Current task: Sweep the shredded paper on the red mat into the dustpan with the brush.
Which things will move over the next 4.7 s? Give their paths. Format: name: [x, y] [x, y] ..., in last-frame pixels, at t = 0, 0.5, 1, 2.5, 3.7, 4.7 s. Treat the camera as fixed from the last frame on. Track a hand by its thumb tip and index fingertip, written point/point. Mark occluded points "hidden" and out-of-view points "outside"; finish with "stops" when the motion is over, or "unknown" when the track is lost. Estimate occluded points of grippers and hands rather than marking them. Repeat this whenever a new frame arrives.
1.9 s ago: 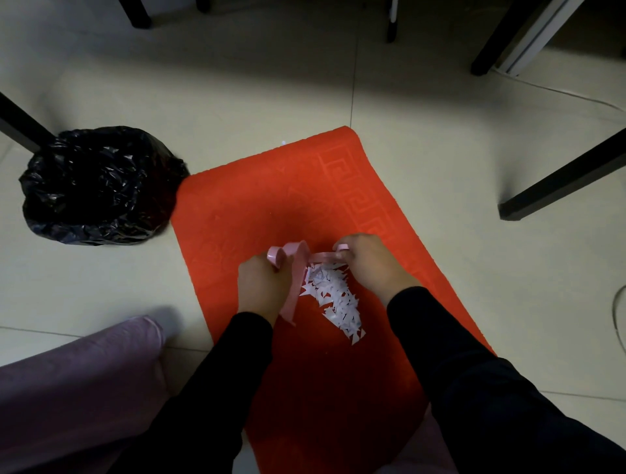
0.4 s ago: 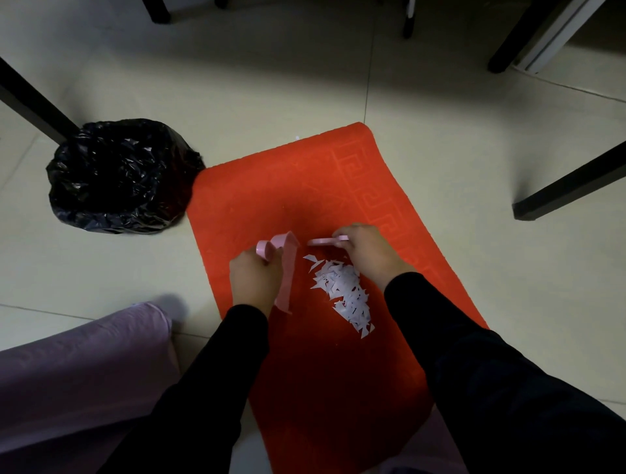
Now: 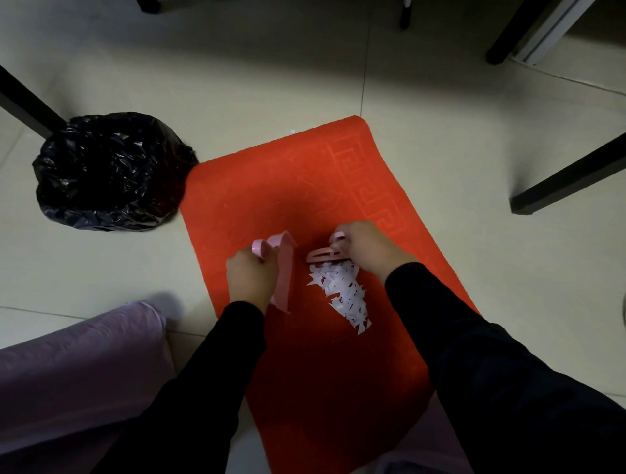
pink dustpan: [282, 269] [293, 273] [305, 272] [336, 281] [381, 297] [396, 299]
pink hand brush: [330, 253] [342, 240] [346, 260] [386, 284] [425, 311] [465, 300]
pile of white shredded paper: [340, 290] [343, 288] [348, 291] [363, 306] [390, 329] [390, 329]
left hand: [269, 241]/[269, 262] [281, 245]/[280, 270] [292, 243]/[290, 270] [321, 251]/[318, 276] [372, 269]/[365, 294] [381, 273]/[386, 299]
right hand: [336, 239]/[332, 244] [354, 230]/[350, 237] [358, 257]/[353, 264] [405, 272]/[394, 280] [446, 294]/[437, 308] [471, 284]/[467, 308]

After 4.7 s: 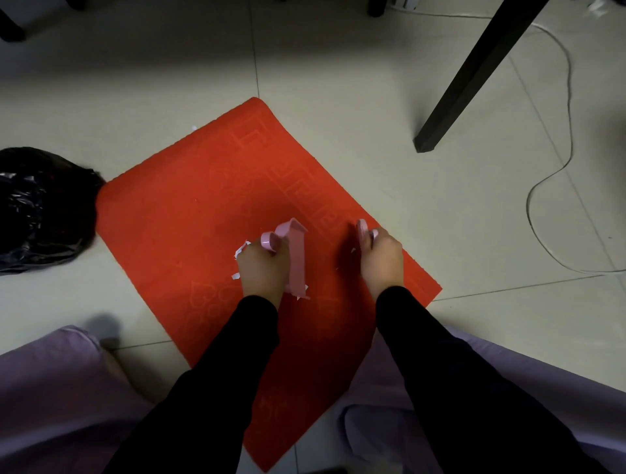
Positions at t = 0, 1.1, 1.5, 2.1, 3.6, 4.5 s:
pink dustpan: [294, 255] [290, 255] [276, 255] [307, 258] [256, 261] [218, 265]
pink hand brush: [364, 239] [349, 258] [314, 261] [350, 260] [312, 269] [272, 264]
pile of white shredded paper: [242, 256] [242, 256] [293, 275] [245, 259] [279, 273] [241, 272]
left hand: [277, 236]/[282, 257] [271, 234]/[274, 258] [257, 238]/[259, 262] [293, 238]/[298, 258] [237, 245]/[242, 266] [195, 248]/[203, 267]
right hand: [365, 224]/[367, 246] [348, 234]/[351, 255] [327, 242]/[324, 258] [352, 237]/[356, 260] [315, 243]/[319, 257] [282, 236]/[283, 262]

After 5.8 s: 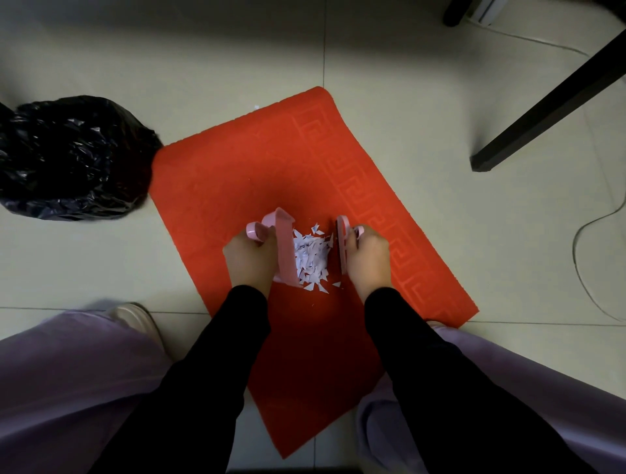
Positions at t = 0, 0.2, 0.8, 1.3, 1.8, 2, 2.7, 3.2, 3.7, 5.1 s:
pink dustpan: [283, 246] [280, 245] [279, 244] [279, 240] [285, 241] [285, 242] [277, 248] [266, 250] [252, 255] [240, 254]
pink hand brush: [342, 243] [346, 233] [326, 236] [338, 235] [336, 233] [343, 234] [344, 265] [339, 254] [305, 283] [294, 263]
pile of white shredded paper: [312, 257] [312, 257] [309, 260] [312, 258] [312, 258] [312, 258] [309, 261] [305, 262] [296, 252] [298, 251]
left hand: [264, 228]/[270, 247] [260, 225]/[267, 247] [258, 223]/[264, 243] [259, 218]/[265, 241] [264, 224]/[270, 245] [263, 223]/[270, 246] [255, 228]/[260, 253] [245, 228]/[251, 251] [225, 233]/[232, 261] [213, 231]/[218, 258]
right hand: [348, 221]/[350, 247] [353, 214]/[353, 233] [340, 232]/[334, 238] [354, 227]/[344, 229] [343, 228]/[342, 243] [360, 222]/[355, 229] [348, 240]/[350, 254] [353, 231]/[349, 244] [315, 261]/[308, 265] [310, 245]/[306, 250]

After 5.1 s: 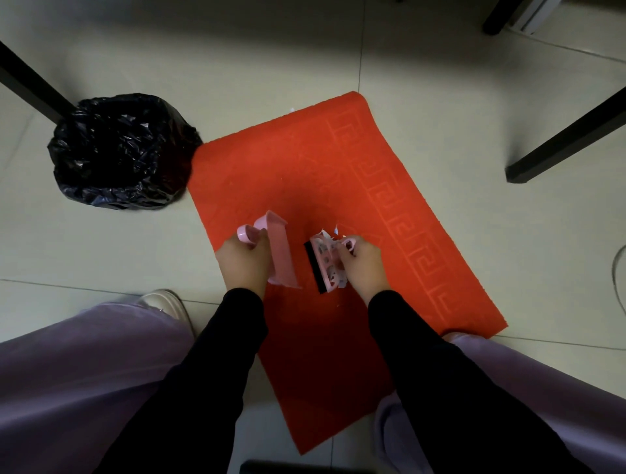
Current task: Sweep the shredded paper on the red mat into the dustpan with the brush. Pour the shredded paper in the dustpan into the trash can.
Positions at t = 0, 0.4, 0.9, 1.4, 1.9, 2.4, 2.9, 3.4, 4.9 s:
pink dustpan: [277, 249] [281, 258] [283, 274] [290, 282] [287, 286] [286, 276] [292, 270] stops
pink hand brush: [325, 262] [330, 253] [344, 255] [365, 231] [360, 237] [354, 241] [359, 238] [374, 236] [344, 230]
pile of white shredded paper: [333, 250] [333, 266] [333, 266] [333, 266] [333, 266] [333, 266] [333, 266] [333, 266] [325, 260]
left hand: [252, 226]/[257, 252] [255, 235]/[261, 259] [250, 246]/[259, 262] [261, 265]/[273, 280] [255, 278]/[265, 287] [252, 274]/[260, 282] [256, 267]/[264, 274] stops
right hand: [342, 245]/[337, 250] [354, 231]/[345, 237] [369, 239]/[360, 241] [388, 219]/[381, 221] [387, 225]/[377, 226] [377, 229]/[370, 229] [382, 223]/[375, 225] [391, 222]/[385, 226] [351, 226]/[347, 242]

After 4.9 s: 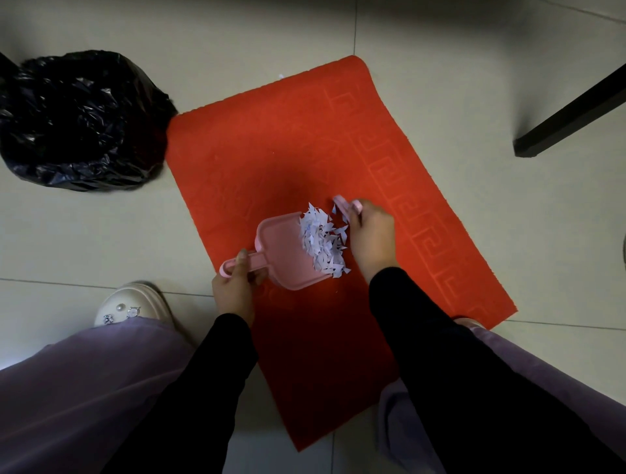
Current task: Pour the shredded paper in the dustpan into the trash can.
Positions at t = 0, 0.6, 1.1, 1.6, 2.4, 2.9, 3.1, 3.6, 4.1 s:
pink hand brush: [343, 208] [314, 230] [321, 212] [315, 226] [312, 220] [331, 217] [324, 231] [314, 231] [330, 203]
pile of white shredded paper: [324, 241] [306, 248] [306, 249] [307, 248] [307, 248] [307, 254] [305, 254] [300, 259] [300, 259]
left hand: [242, 252]/[252, 256] [243, 253]/[252, 259] [243, 256]/[238, 260] [242, 258]/[238, 262] [241, 258]/[236, 263] [238, 258]/[233, 261] [243, 261]/[239, 264] [250, 267]/[247, 269] [248, 272]/[248, 267]
right hand: [351, 203]/[347, 222] [330, 223]/[327, 236] [337, 206]/[331, 213] [332, 221]/[324, 220] [332, 218]/[323, 221] [350, 212]/[341, 211] [341, 229]/[334, 230] [336, 228]/[328, 226] [349, 204]/[339, 200]

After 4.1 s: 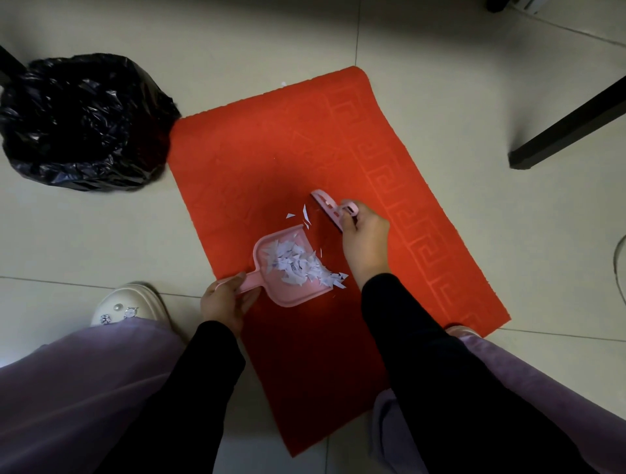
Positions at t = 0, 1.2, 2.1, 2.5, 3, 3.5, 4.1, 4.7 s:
pink dustpan: [287, 267] [275, 251] [288, 267] [290, 270] [294, 270] [293, 272] [293, 278] [294, 280]
pink hand brush: [330, 209] [310, 221] [324, 244] [342, 229] [329, 245] [357, 227] [361, 244] [324, 268]
pile of white shredded paper: [298, 264] [287, 246] [302, 260] [308, 263] [307, 263] [308, 269] [308, 269] [299, 278]
left hand: [246, 276]/[246, 270] [238, 265]/[241, 260] [248, 275]/[247, 270] [249, 278]/[251, 275] [253, 277]/[255, 274] [253, 279]/[255, 276] [251, 286]/[253, 280] [257, 291]/[259, 286]
right hand: [348, 211]/[338, 207] [330, 219]/[317, 219] [341, 240]/[330, 241] [361, 225]/[354, 227] [343, 246]/[335, 245] [376, 226]/[367, 228] [382, 237]/[374, 239] [337, 265]/[333, 262]

